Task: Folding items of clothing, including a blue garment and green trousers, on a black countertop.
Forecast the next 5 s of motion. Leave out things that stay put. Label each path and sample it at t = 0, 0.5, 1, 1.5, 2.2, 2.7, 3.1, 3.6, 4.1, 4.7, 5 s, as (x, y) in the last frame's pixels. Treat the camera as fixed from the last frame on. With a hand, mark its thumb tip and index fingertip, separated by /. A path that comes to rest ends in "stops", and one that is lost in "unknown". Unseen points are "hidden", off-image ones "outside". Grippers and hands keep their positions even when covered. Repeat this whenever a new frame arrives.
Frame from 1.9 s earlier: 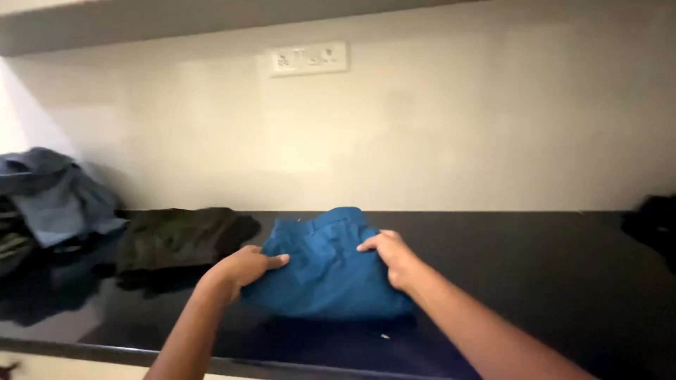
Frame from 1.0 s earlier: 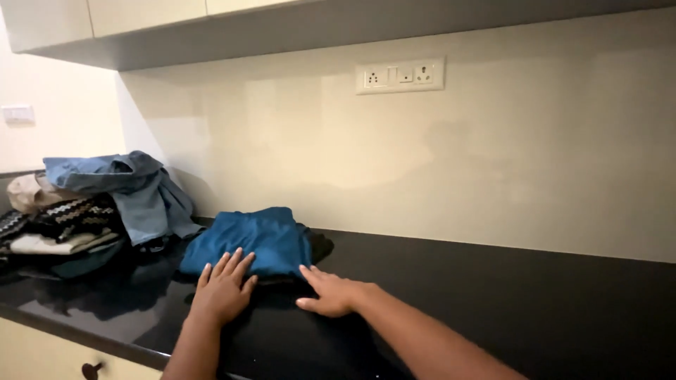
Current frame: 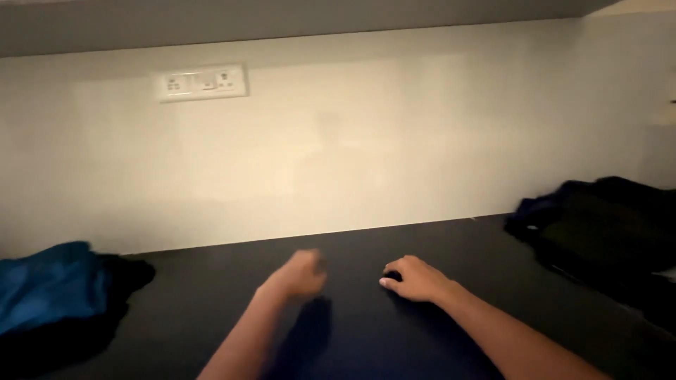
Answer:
dark green drawstring trousers: (613, 232) (613, 232) (613, 232) (615, 231) (605, 242) (531, 288) (443, 278) (428, 277) (409, 282) (398, 278) (374, 275)
light grey garment: hidden (542, 236) (542, 236) (542, 236) (542, 236) (542, 236) (542, 236) (542, 236) (542, 236) (589, 239) (630, 231)
left hand: (320, 273)/(319, 270) (343, 278)/(346, 274) (344, 280)/(349, 272) (343, 279)/(349, 270) (367, 279)/(360, 224) (349, 270)/(343, 243) (267, 254)/(244, 240) (347, 257)/(359, 234) (362, 280)/(350, 258) (339, 273)/(324, 258) (320, 268)/(306, 258)
right hand: (382, 281)/(385, 273) (416, 267)/(417, 258) (418, 268)/(418, 261) (572, 253)/(585, 230) (463, 233)/(465, 224) (363, 244)/(358, 248) (401, 266)/(421, 256) (397, 261)/(408, 240) (393, 265)/(400, 251) (497, 241)/(506, 241) (617, 259)/(620, 261)

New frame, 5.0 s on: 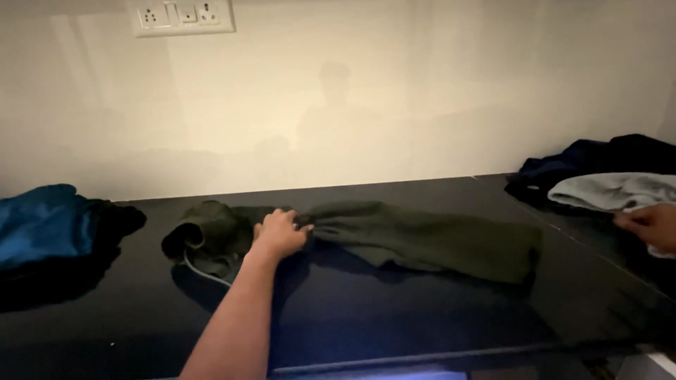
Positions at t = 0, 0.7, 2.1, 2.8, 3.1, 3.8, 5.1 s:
dark green drawstring trousers: (364, 235) (360, 233) (355, 211) (365, 219) (365, 225) (379, 220) (376, 233)
light grey garment: (625, 196) (582, 204) stops
left hand: (311, 228)/(297, 219) (316, 232)/(306, 217) (306, 190)/(301, 186) (237, 214)/(209, 193) (253, 231)/(200, 223) (249, 202)/(224, 181) (249, 237)/(236, 228)
right hand: (608, 223)/(611, 226) (428, 257)/(411, 240) (404, 219)/(409, 201) (453, 198)/(455, 189) (426, 210)/(427, 191) (464, 171)/(465, 184) (451, 175)/(455, 172)

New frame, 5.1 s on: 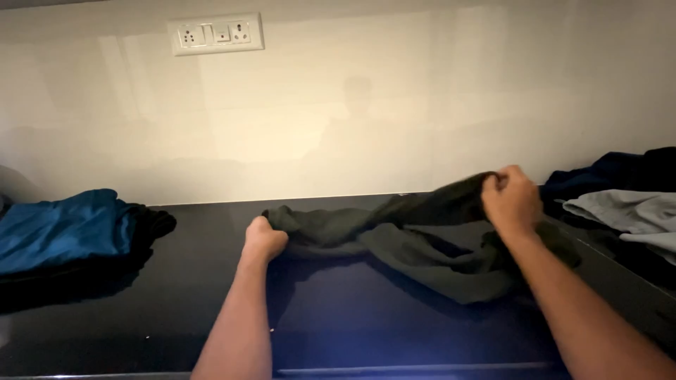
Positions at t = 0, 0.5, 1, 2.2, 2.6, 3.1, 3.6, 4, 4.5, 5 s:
dark green drawstring trousers: (407, 240) (406, 246) (410, 250) (399, 247) (400, 249) (400, 251) (406, 264) (385, 263) (371, 237) (366, 241)
left hand: (281, 239)/(270, 230) (264, 242)/(253, 229) (305, 225)/(303, 212) (309, 245)/(291, 209) (302, 229)/(293, 231) (301, 249)/(301, 233) (303, 251)/(308, 235) (302, 249)/(304, 234) (274, 243)/(258, 233) (211, 246)/(183, 249)
right hand: (485, 183)/(491, 180) (486, 207)/(491, 189) (449, 244)/(446, 230) (449, 244)/(466, 216) (492, 222)/(488, 209) (499, 217)/(501, 204) (538, 200)/(542, 191) (470, 228)/(467, 215) (505, 233)/(547, 221) (484, 226)/(492, 215)

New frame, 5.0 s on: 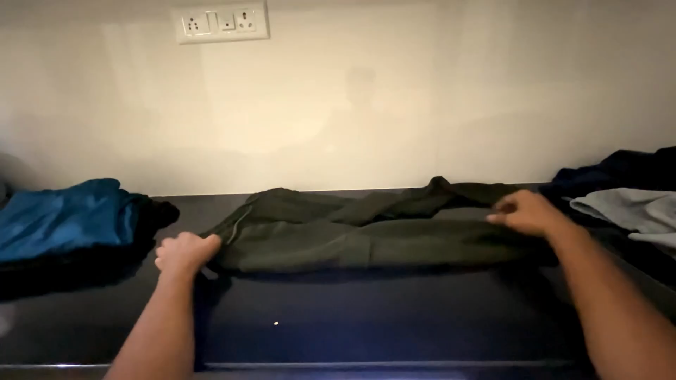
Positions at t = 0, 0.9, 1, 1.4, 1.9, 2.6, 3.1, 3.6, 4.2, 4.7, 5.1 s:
dark green drawstring trousers: (370, 234) (363, 242) (365, 241) (364, 244) (358, 247) (363, 258) (356, 259) (351, 258) (351, 258) (350, 257) (347, 254)
left hand: (213, 238)/(185, 240) (187, 247)/(168, 247) (183, 239)/(158, 231) (263, 249)/(247, 233) (257, 251)/(227, 237) (329, 287)/(330, 276) (198, 240)/(186, 239) (164, 252)/(146, 260) (164, 252)/(147, 262) (221, 262)/(230, 259) (179, 233)/(189, 223)
right hand: (489, 221)/(497, 210) (439, 259)/(439, 259) (445, 263)/(442, 262) (458, 260)/(460, 228) (472, 278)/(461, 232) (475, 228)/(482, 231) (490, 241)/(508, 248) (511, 241)/(515, 243) (500, 237)/(512, 234) (487, 245)/(486, 230) (486, 240)/(486, 228)

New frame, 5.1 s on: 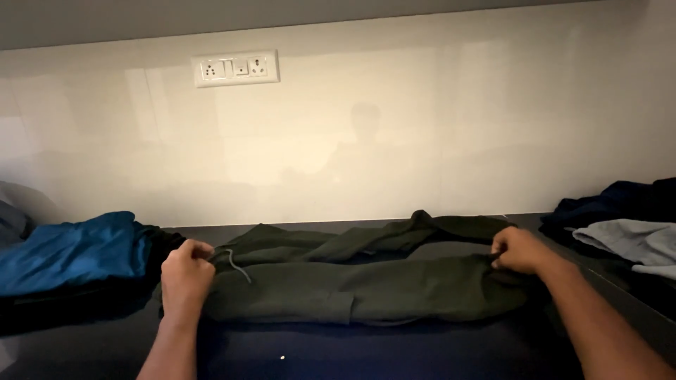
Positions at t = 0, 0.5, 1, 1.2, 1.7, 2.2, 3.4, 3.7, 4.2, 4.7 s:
dark green drawstring trousers: (357, 279) (371, 282) (377, 281) (380, 277) (376, 273) (376, 270) (377, 268) (369, 281) (361, 305) (354, 311)
left hand: (196, 257)/(206, 247) (227, 285)/(230, 275) (225, 281)/(227, 273) (224, 279)/(226, 271) (230, 275)/(223, 258) (216, 279)/(206, 270) (200, 305)/(205, 281) (180, 324)/(187, 296) (148, 359)/(160, 326) (173, 316)/(160, 319)
right hand: (494, 265)/(494, 253) (532, 283)/(552, 282) (659, 281)/(657, 274) (597, 265)/(598, 258) (513, 264)/(552, 252) (486, 288)/(479, 258) (480, 288)/(477, 260) (488, 311)/(480, 278) (501, 339)/(488, 300) (471, 295)/(487, 295)

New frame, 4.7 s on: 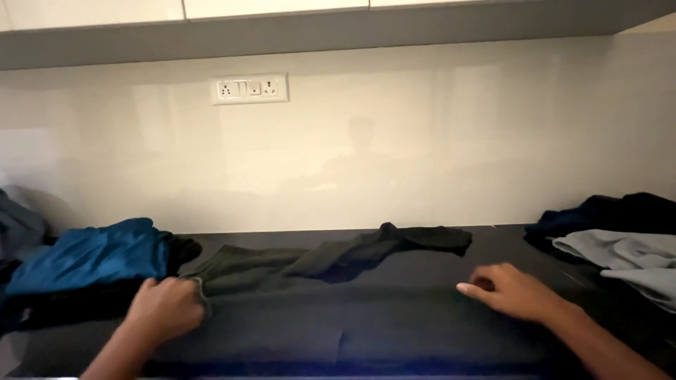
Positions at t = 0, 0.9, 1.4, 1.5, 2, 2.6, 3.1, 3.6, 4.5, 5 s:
left hand: (195, 307)/(182, 309) (269, 255)/(274, 236) (303, 267)/(305, 258) (305, 261)/(305, 251) (307, 251)/(306, 240) (285, 238)/(281, 251) (267, 264)/(253, 250) (264, 261)/(248, 250) (250, 257)/(230, 257) (248, 257)/(229, 256)
right hand: (463, 289)/(477, 291) (442, 261)/(453, 243) (416, 270)/(412, 253) (412, 269)/(414, 236) (365, 279)/(379, 240) (351, 263)/(350, 249) (399, 270)/(402, 257) (411, 238)/(401, 221) (412, 242)/(417, 247) (452, 215)/(455, 211)

